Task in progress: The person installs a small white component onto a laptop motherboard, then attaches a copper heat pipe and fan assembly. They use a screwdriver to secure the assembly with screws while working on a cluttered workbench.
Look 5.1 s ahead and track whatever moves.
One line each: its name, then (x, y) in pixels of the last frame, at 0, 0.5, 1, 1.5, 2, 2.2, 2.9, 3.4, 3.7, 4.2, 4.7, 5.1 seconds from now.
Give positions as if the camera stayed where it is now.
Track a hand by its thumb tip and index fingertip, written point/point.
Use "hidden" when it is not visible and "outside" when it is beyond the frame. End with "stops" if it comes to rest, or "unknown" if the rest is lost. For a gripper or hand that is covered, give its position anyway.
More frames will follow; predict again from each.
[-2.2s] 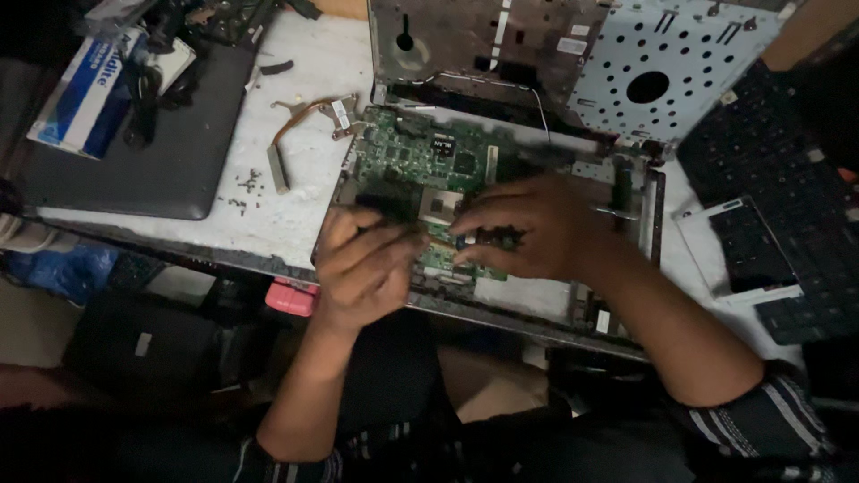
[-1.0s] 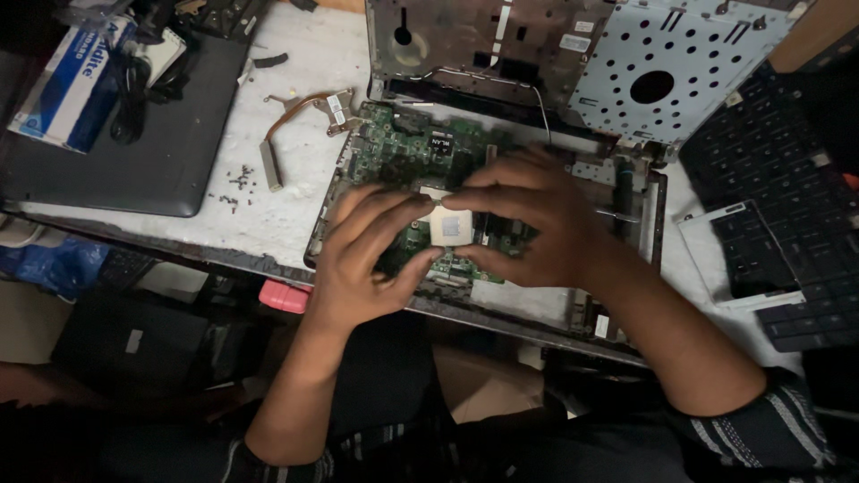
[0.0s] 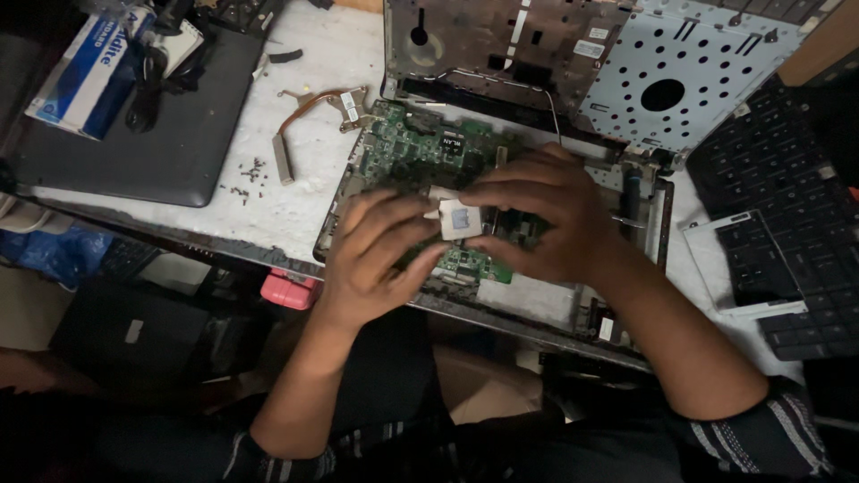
small square CPU chip: (460, 219) (458, 220) (463, 215) (452, 225) (470, 216) (507, 172) (500, 173) (498, 173) (499, 175) (486, 187) (475, 217) (475, 227)
left hand: (448, 252)/(434, 226) (453, 251)/(433, 210) (452, 245)/(440, 208) (455, 248)/(443, 217) (462, 256)/(446, 213) (454, 245)/(443, 204) (462, 245)/(443, 194) (461, 246)/(443, 193) (463, 245)/(442, 194) (426, 218)/(409, 164) (467, 257)/(453, 190) (460, 254)/(451, 200)
right hand: (470, 252)/(468, 202) (467, 250)/(464, 201) (492, 239)/(530, 226) (476, 251)/(473, 207) (476, 236)/(468, 189) (527, 184)/(533, 155) (494, 199)/(507, 143) (499, 202)/(516, 147) (499, 202)/(517, 148) (492, 218)/(487, 148) (495, 236)/(476, 175) (493, 240)/(468, 191)

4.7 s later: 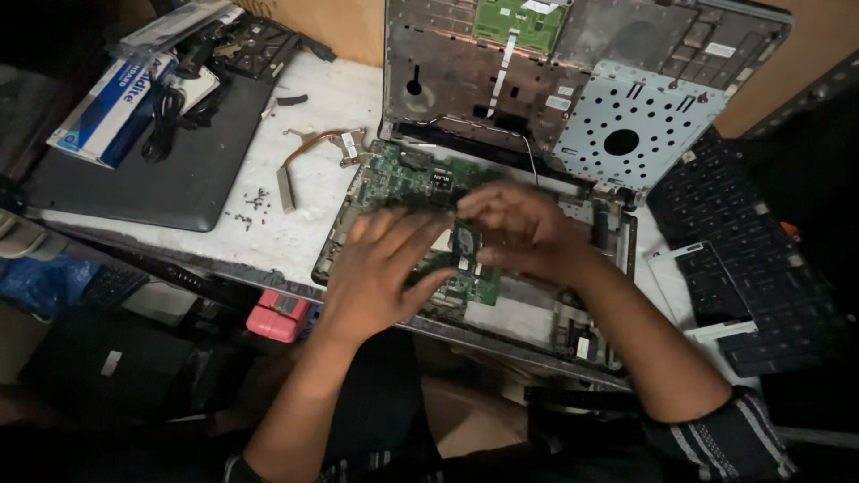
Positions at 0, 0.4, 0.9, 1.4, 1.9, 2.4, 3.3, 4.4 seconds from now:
small square CPU chip: (463, 241) (464, 250) (457, 246) (454, 243) (451, 255) (454, 247) (448, 241) (433, 271)
left hand: (456, 278)/(444, 217) (450, 275)/(442, 226) (444, 271)/(436, 227) (439, 268)/(427, 226) (445, 278)/(440, 241) (440, 262)/(437, 219) (445, 267)/(439, 219) (387, 221)/(395, 202)
right hand: (481, 259)/(464, 205) (479, 262)/(457, 220) (472, 261)/(455, 223) (469, 254)/(457, 222) (461, 284)/(451, 231) (468, 263)/(453, 229) (463, 258)/(468, 242) (443, 303)/(441, 267)

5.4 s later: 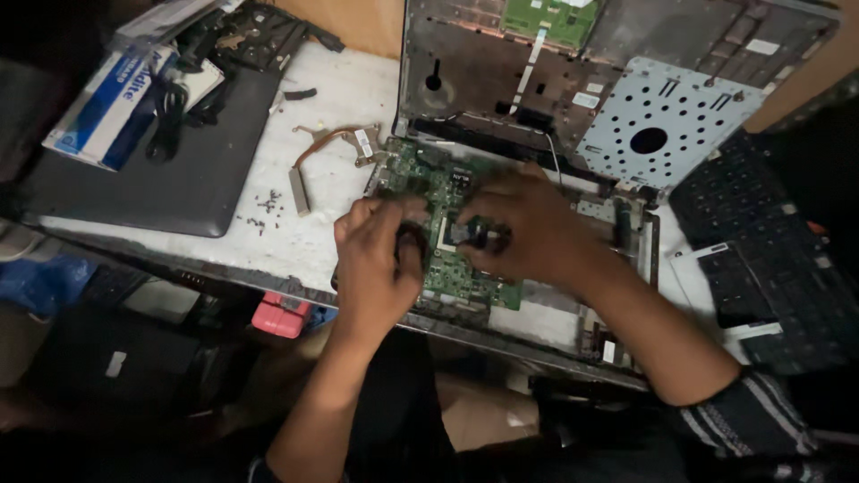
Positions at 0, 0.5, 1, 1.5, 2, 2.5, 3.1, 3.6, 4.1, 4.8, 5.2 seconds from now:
left hand: (405, 244)/(420, 210) (407, 247)/(431, 209) (411, 248)/(436, 213) (413, 250)/(437, 220) stops
right hand: (465, 254)/(464, 220) (462, 255)/(462, 229) (463, 257)/(463, 234) (463, 259)/(463, 233) (467, 261)/(464, 231) (467, 261)/(465, 228) (469, 262)/(465, 227) (464, 259)/(466, 228) (465, 262)/(462, 229) (467, 262)/(462, 228) (483, 224)/(468, 211)

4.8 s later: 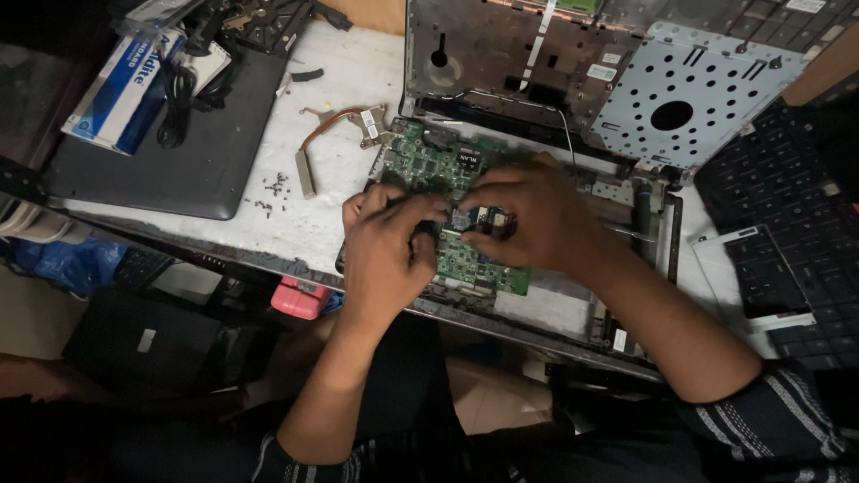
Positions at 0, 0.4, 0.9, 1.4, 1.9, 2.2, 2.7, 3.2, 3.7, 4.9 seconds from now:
left hand: (419, 234)/(444, 203) (419, 236)/(444, 203) (422, 235)/(447, 204) (432, 237)/(455, 195) (437, 240)/(464, 190) (430, 238)/(452, 197) (435, 239)/(443, 175) (439, 238)/(446, 168) stops
right hand: (471, 245)/(467, 211) (488, 207)/(472, 193) (484, 238)/(476, 225) (485, 248)/(480, 233) (486, 251)/(488, 245) (488, 229)/(480, 224) (493, 210)/(488, 194) (490, 221)/(484, 207) (480, 243)/(472, 200) (478, 230)/(476, 199)

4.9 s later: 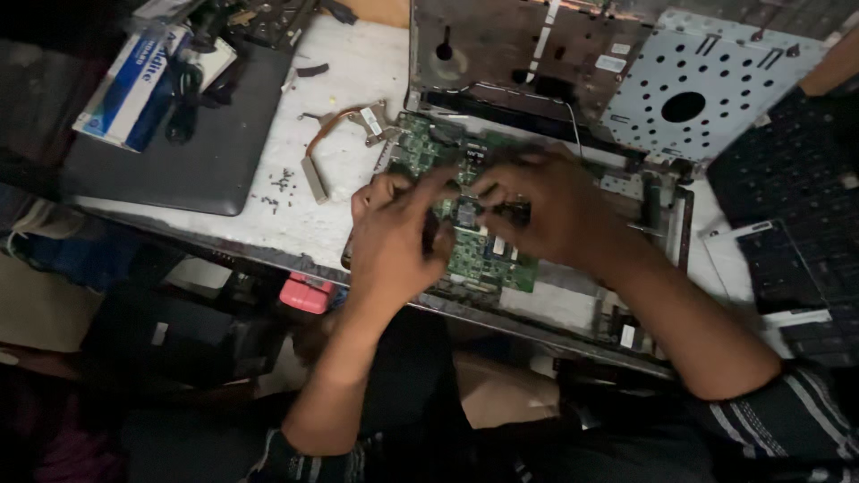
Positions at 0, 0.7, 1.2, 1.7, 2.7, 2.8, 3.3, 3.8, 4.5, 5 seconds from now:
left hand: (442, 232)/(453, 163) (440, 227)/(448, 174) (441, 229)/(451, 177) (443, 227)/(455, 183) (462, 298)/(481, 194) (463, 296)/(487, 191) (459, 243)/(485, 188) (457, 240)/(492, 171) (460, 235)/(486, 189) (459, 237)/(486, 189)
right hand: (484, 226)/(481, 194) (492, 224)/(490, 220) (506, 235)/(485, 225) (490, 237)/(495, 200) (516, 248)/(493, 197) (518, 248)/(496, 195) (533, 289)/(498, 197) (524, 286)/(512, 188) (525, 285)/(511, 204) (526, 286)/(488, 223)

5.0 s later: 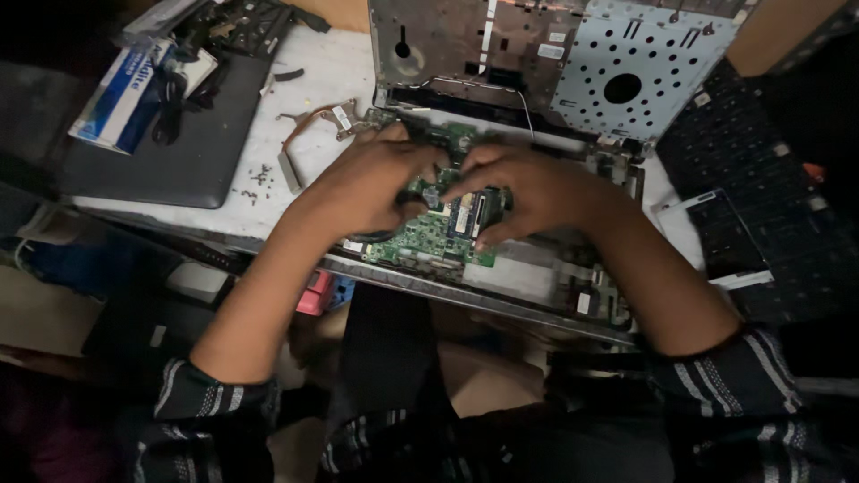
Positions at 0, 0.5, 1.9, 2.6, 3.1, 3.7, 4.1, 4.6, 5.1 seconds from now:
small square CPU chip: (432, 196) (432, 196) (432, 196) (434, 193) (433, 186) (436, 169) (436, 168) (437, 162) (439, 162)
green laptop motherboard: (427, 190) (427, 190) (427, 190) (429, 187) (428, 180) (430, 170) stops
left hand: (419, 216)/(441, 170) (414, 212)/(440, 158) (412, 272)/(435, 175) (413, 256)/(442, 163) (411, 245)/(437, 146) (401, 228)/(411, 131) (382, 224)/(418, 140) (386, 202)/(418, 141) (406, 182)/(410, 158)
right hand: (478, 256)/(441, 200) (469, 263)/(447, 211) (470, 267)/(446, 208) (480, 265)/(451, 177) (466, 261)/(438, 174) (462, 232)/(441, 163) (457, 231)/(435, 160) (460, 226)/(440, 162) (462, 220)/(452, 168)

